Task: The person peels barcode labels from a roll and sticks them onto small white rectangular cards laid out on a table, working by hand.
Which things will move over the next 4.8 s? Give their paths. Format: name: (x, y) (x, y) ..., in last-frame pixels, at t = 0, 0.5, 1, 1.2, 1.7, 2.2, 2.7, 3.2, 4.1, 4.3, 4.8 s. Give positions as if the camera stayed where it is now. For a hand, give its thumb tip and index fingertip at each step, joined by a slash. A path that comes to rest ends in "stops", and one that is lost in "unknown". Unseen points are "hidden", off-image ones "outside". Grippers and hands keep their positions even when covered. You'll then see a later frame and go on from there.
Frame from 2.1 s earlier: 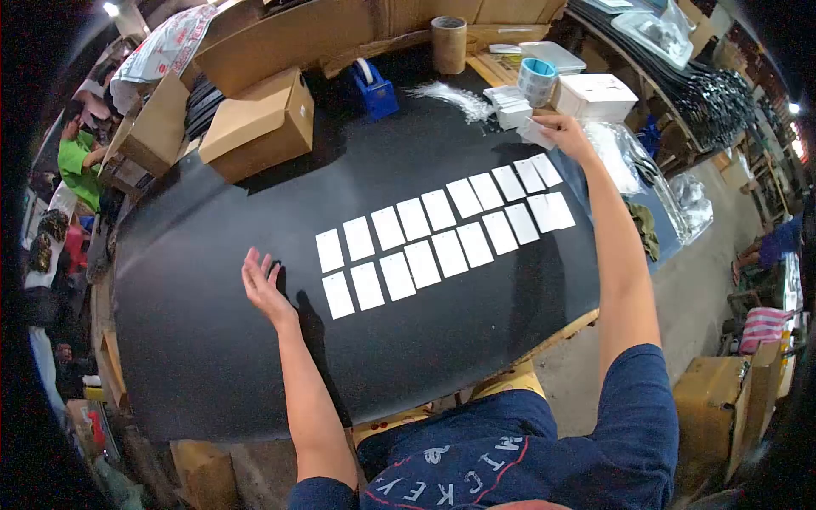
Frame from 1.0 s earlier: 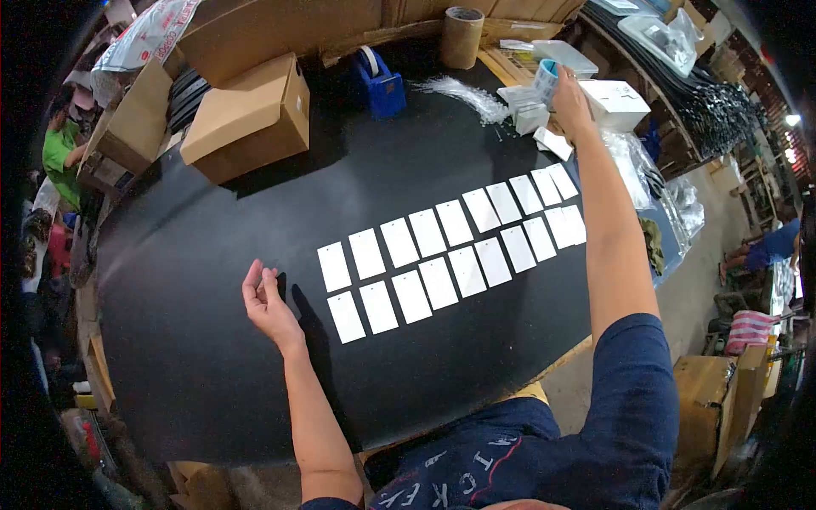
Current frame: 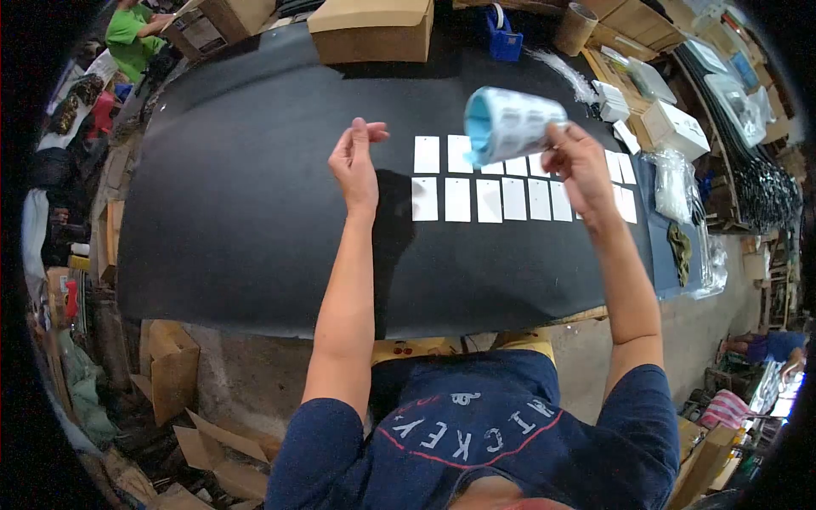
barcode label roll with blue backing: (513, 125) (428, 207) (432, 238) (440, 242) (447, 256) (448, 276) (467, 330) (401, 312) (373, 252) (388, 239) (353, 243)
left hand: (353, 123)/(376, 128) (370, 211)/(401, 207) (365, 234)/(419, 226) (414, 250)/(432, 236) (431, 250)/(435, 244) (413, 265)/(428, 260) (425, 318)/(448, 308) (307, 212)/(342, 213) (259, 107)/(270, 109) (241, 107)/(249, 109) (265, 80)/(262, 82)
right hand: (553, 124)/(545, 131) (466, 196)/(456, 202) (467, 231)/(458, 236) (479, 239)/(466, 240) (470, 286)/(481, 274) (589, 236)/(576, 226) (626, 318)/(576, 305) (468, 423)/(460, 407) (466, 369)/(461, 355) (519, 357)/(517, 348) (505, 369)/(496, 354)

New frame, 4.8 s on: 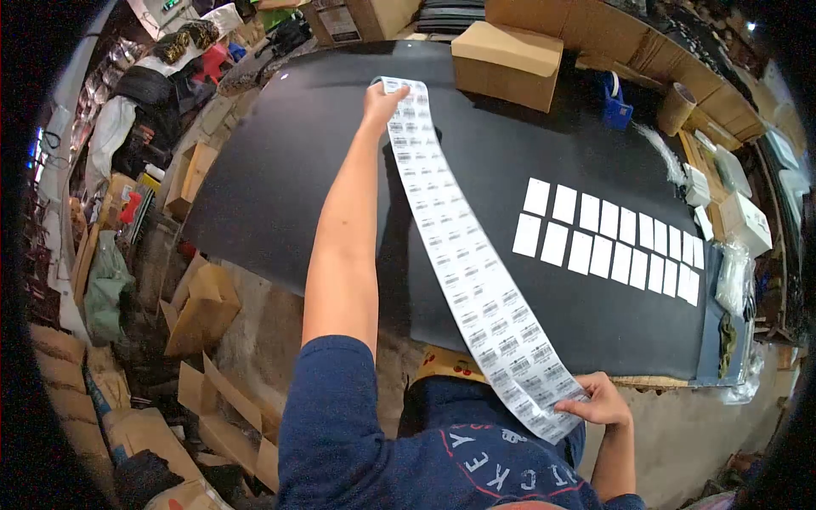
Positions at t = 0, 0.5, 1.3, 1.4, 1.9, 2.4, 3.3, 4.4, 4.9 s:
barcode label roll with blue backing: (456, 255) (442, 274) (403, 240) (398, 251) (437, 224) (439, 225) (448, 219) (435, 214) (436, 213)
left hand: (406, 85)/(401, 86) (443, 102)/(439, 88) (373, 248)/(382, 262) (384, 302)/(395, 307) (493, 342)/(477, 286) (485, 318)/(478, 280) (495, 322)/(500, 305) (479, 311)/(483, 302) (482, 315)/(484, 306)
right hand: (556, 406)/(551, 391) (542, 387)/(536, 375) (513, 344)/(505, 330) (510, 325)/(503, 313) (501, 287)/(492, 276) (503, 335)/(499, 304) (512, 322)/(512, 306) (495, 311)/(500, 307) (493, 317)/(500, 308)

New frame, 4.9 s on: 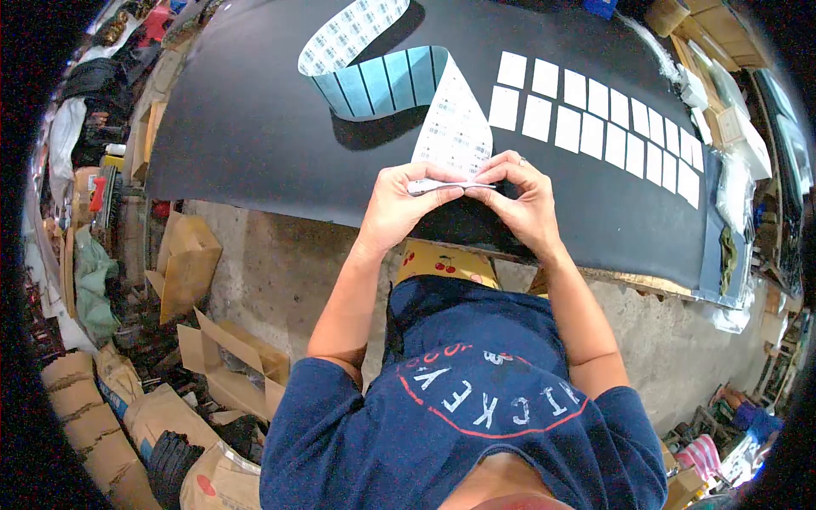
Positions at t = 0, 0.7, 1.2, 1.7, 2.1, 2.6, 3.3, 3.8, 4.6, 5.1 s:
barcode label roll with blue backing: (389, 80) (388, 82) (387, 83) (372, 82) (365, 84) (366, 85) (358, 84) (354, 82) stops
left hand: (457, 193)/(459, 183) (452, 190)/(454, 179) (457, 192)/(459, 180) (447, 165)/(460, 166) (440, 167)/(455, 166) (438, 164)/(454, 165) (447, 191)/(451, 159) stops
right hand: (471, 195)/(478, 184) (468, 188)/(474, 184) (485, 192)/(480, 178) (492, 190)/(482, 177) (486, 192)/(474, 180) (487, 192)/(472, 184) (493, 206)/(480, 195) (521, 122)/(517, 113) (502, 104)/(503, 96) (500, 105)/(500, 101)

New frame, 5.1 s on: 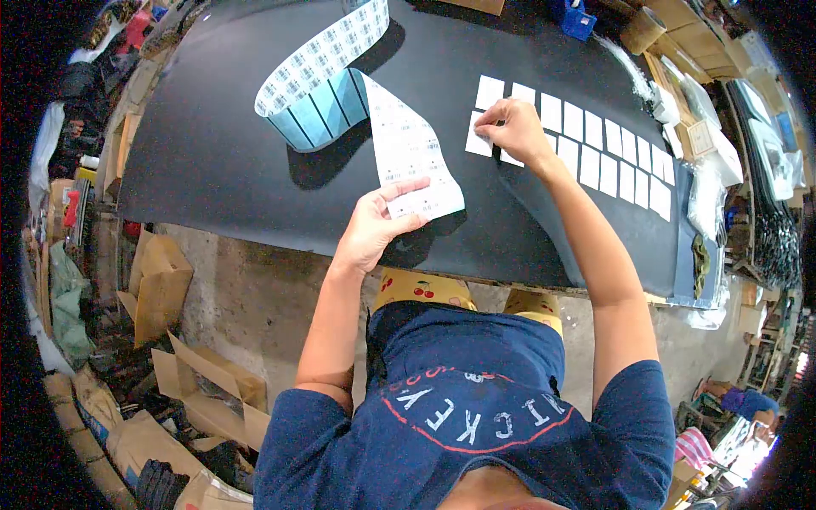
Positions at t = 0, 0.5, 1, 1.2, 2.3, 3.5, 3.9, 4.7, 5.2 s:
barcode label roll with blue backing: (334, 105) (338, 105) (355, 103) (355, 104) (370, 106) (373, 106) stops
white rectangular card: (481, 134) (536, 205) (545, 222) stops
left hand: (427, 220)/(429, 184) (427, 221)/(428, 183) (430, 220)/(430, 182) (431, 219)/(429, 181) (434, 218)/(433, 173) (437, 227)/(435, 189) (437, 228)/(439, 198) (438, 209)/(439, 198) (442, 200)/(442, 192)
right hand: (478, 131)/(477, 127) (539, 204)/(537, 198) (549, 227)/(554, 199) (542, 249)/(563, 202) (520, 268)/(537, 219) (554, 254)/(557, 216) (535, 253)/(536, 218) (454, 213)/(457, 200) (455, 205)/(457, 199)

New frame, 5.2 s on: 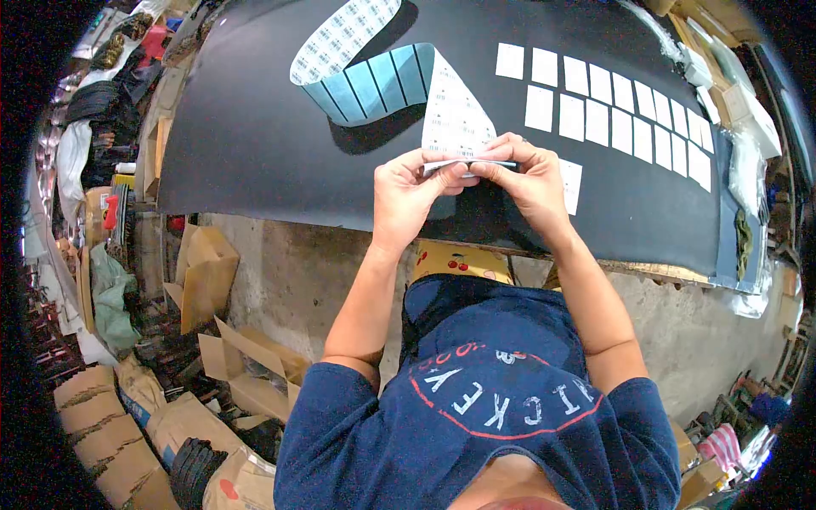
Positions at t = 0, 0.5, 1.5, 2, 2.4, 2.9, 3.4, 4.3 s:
barcode label roll with blue backing: (385, 83) (383, 83) (378, 83) (377, 89) (375, 91) (374, 90) (359, 91) (351, 88)
left hand: (460, 166)/(460, 159) (461, 166)/(462, 156) (454, 153)/(478, 154) (456, 157)/(476, 160) unknown
right hand: (475, 171)/(477, 165) (479, 167)/(481, 162) (501, 187)/(490, 178) (504, 206)/(489, 186) (501, 207)/(486, 187) (499, 209)/(484, 188) (494, 215)/(479, 199) (546, 96)/(547, 93)

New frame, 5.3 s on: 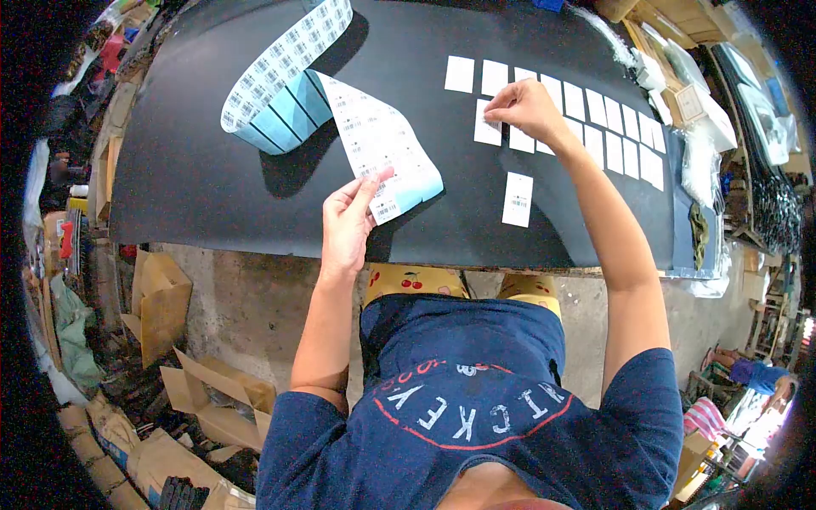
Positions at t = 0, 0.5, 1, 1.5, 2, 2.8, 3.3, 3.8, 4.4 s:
barcode label roll with blue backing: (297, 106) (300, 104) (302, 103) (303, 102) (307, 101) (304, 105) (303, 105) (316, 109) (341, 108)
white rectangular card: (488, 122) (519, 176) (521, 196) stops
left hand: (373, 176)/(390, 170) (377, 177)/(389, 170) (381, 175)/(392, 167) (381, 178)/(390, 168) (382, 176)/(391, 167) (404, 209)/(392, 157) (408, 211)/(394, 160) (419, 215)/(414, 172) (423, 206)/(432, 187)
right hand: (488, 116)/(490, 112) (522, 170)/(519, 167) (524, 193)/(525, 186) (529, 204)/(533, 163) (529, 244)/(509, 199) (515, 246)/(533, 189) (522, 250)/(532, 201) (491, 226)/(487, 187) (457, 215)/(456, 179)

